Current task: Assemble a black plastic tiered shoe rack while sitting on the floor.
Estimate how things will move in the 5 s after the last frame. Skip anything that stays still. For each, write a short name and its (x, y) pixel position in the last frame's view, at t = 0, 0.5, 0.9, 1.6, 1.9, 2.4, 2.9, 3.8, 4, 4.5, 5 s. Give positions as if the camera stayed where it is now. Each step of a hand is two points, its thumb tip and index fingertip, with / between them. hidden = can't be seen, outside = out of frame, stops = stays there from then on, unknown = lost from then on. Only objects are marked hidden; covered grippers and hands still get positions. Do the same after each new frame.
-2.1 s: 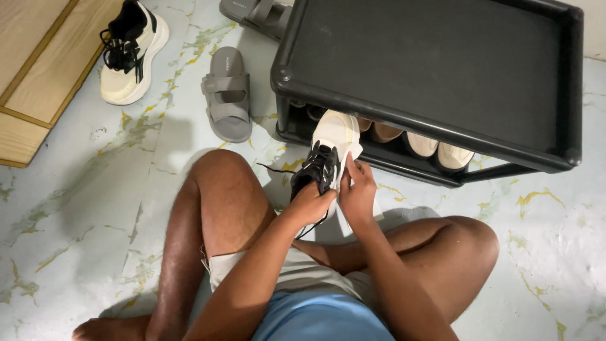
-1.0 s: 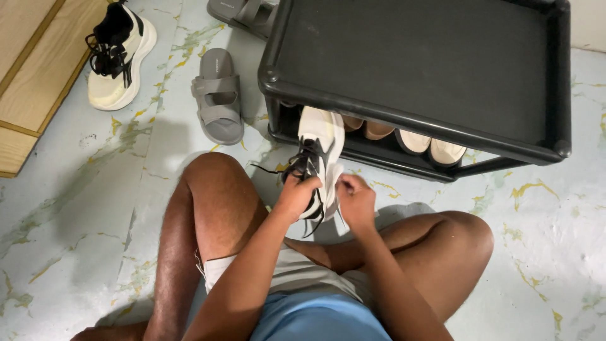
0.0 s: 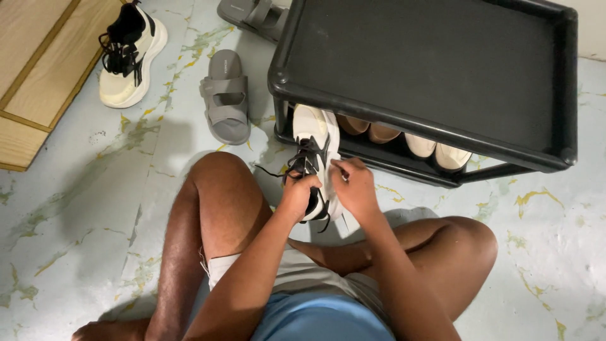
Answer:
white sneaker with black laces: (313, 162) (309, 161) (311, 161) (309, 163) (310, 164) (315, 168) (318, 168) (319, 171) (324, 172) (315, 168) (311, 166)
white cleaning wipe: (339, 193) (338, 199) (337, 190) (336, 195) (346, 202) (340, 188) (353, 190) (353, 193) (348, 176) (341, 205) (331, 187)
right hand: (336, 169)/(334, 163) (335, 178)/(336, 176) (335, 166)/(334, 163) (336, 178)/(332, 171) (347, 189)/(343, 183) (342, 166)/(336, 158) (357, 174)/(352, 166) (359, 185)/(352, 176) (352, 154)/(349, 142) (350, 198)/(341, 192) (340, 188)/(331, 176)

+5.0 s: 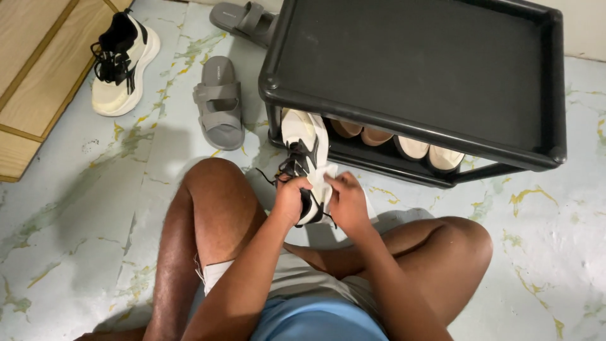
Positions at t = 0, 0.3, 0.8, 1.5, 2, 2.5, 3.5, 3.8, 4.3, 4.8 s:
white cleaning wipe: (326, 188) (341, 196) (332, 192) (332, 197) (335, 187) (341, 205) (334, 194) (337, 206) (335, 201) (343, 205)
left hand: (308, 184)/(309, 175) (310, 184)/(308, 180) (312, 186)/(310, 181) (310, 184)/(308, 180) (313, 189)/(311, 186) (310, 186)/(310, 181) (311, 187)/(312, 177) (309, 185)/(309, 174) (311, 187)/(311, 178) (316, 190)/(315, 187)
right hand: (335, 188)/(325, 176) (346, 188)/(338, 180) (324, 170)/(326, 167) (327, 177)/(329, 178) (333, 163)/(336, 157) (344, 196)/(343, 190) (328, 173)/(331, 169) (340, 195)/(338, 191) (329, 181)/(331, 175) (344, 193)/(345, 188)

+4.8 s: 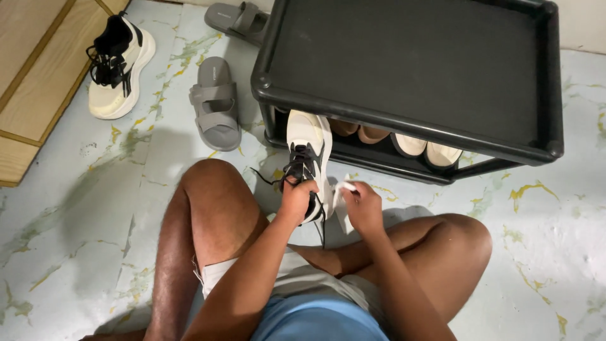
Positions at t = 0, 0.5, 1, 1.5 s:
white cleaning wipe: (342, 202) (333, 196) (332, 194) (337, 197)
right hand: (343, 190)/(343, 185) (329, 185)/(332, 182) (328, 184)/(334, 186) (334, 179)/(336, 175)

